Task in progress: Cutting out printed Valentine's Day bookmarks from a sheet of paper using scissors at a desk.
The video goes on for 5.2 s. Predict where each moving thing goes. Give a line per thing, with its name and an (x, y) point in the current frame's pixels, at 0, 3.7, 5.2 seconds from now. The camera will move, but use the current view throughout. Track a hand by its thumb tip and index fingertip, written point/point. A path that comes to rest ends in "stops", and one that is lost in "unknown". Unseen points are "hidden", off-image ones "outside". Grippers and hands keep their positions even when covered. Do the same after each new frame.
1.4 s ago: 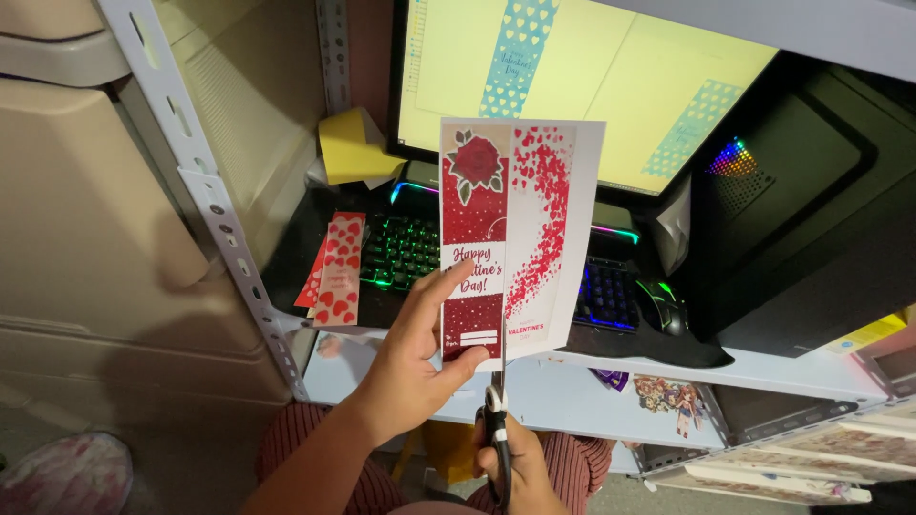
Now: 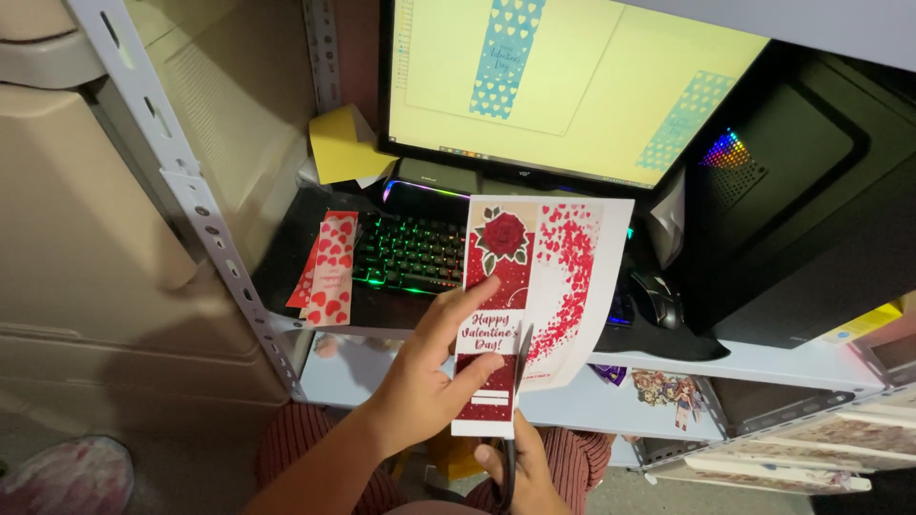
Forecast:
dark red rose bookmark: (492, 315) (507, 377) (464, 408)
white bookmark with red heart confetti: (572, 290) (590, 334) (535, 343)
left hand: (498, 358)/(496, 286) (499, 406)/(506, 332) (478, 340)/(534, 320)

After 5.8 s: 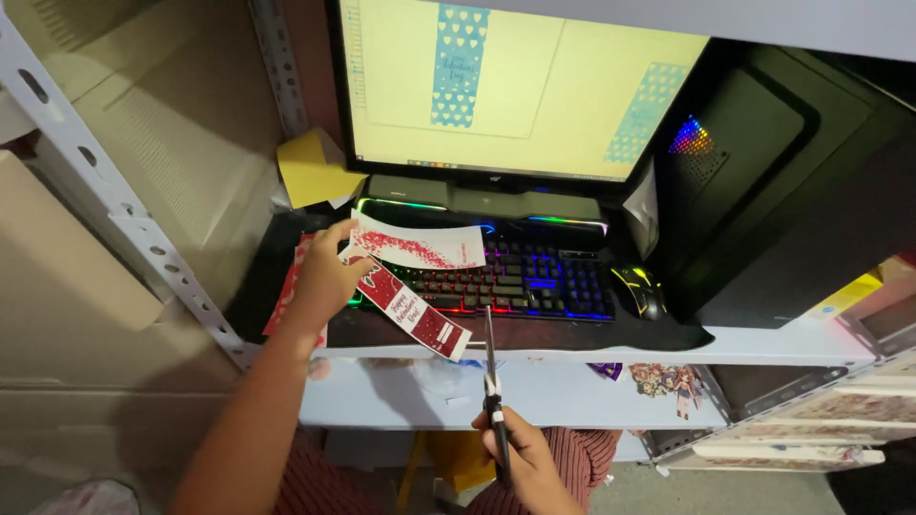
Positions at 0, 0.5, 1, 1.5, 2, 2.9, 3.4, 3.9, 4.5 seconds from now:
black-handled scissors: (492, 398) (528, 371) (526, 352) (546, 349) (469, 425) (471, 416) stops
dark red rose bookmark: (405, 305) (409, 303) (419, 311) (401, 325) (338, 350) (339, 370) (342, 372) stops
white bookmark with red heart confetti: (418, 248) (425, 258) (409, 280) stops
left hand: (369, 260)/(357, 223) (382, 260)/(365, 219) (376, 278)/(357, 241) (458, 354)/(446, 339) (442, 342)/(426, 304) (449, 349)/(430, 313) (452, 352)/(434, 321) stops
right hand: (485, 430)/(476, 429) (491, 399)/(498, 385) (479, 369)/(498, 360) (483, 376)/(502, 363) (458, 480)/(439, 449) (468, 467)/(441, 452) (469, 467)/(443, 453) (468, 466)/(442, 451) (467, 459)/(442, 455)

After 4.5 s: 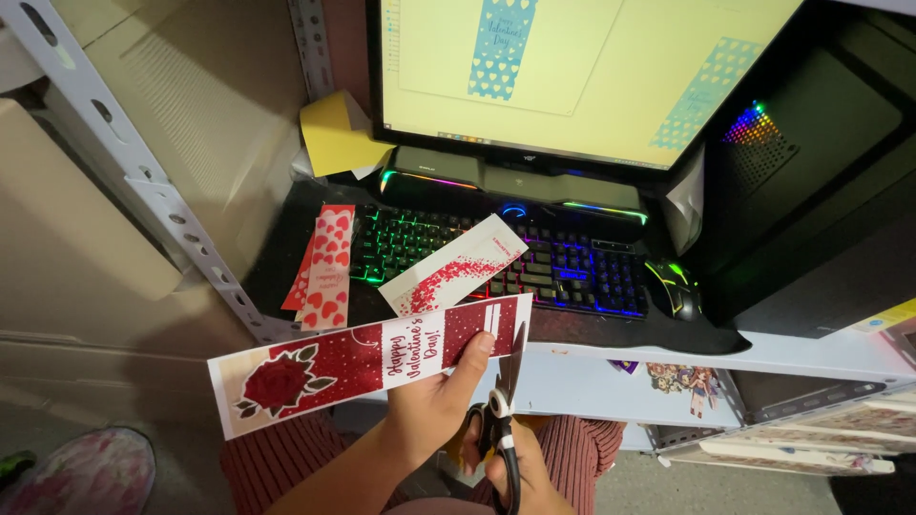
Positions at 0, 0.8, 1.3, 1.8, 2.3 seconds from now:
black-handled scissors: (499, 406) (499, 405) (507, 403) (507, 401) (610, 367)
dark red rose bookmark: (375, 359) (374, 359) (387, 368) (391, 373) (474, 335)
left hand: (490, 346)/(476, 313) (491, 345)/(474, 309) (500, 357)/(490, 329) (502, 363)/(495, 341) (507, 396)/(495, 311)
right hand: (496, 459)/(465, 447) (491, 454)/(470, 468) (498, 452)/(472, 442) (499, 453)/(476, 445) (526, 390)/(542, 380)

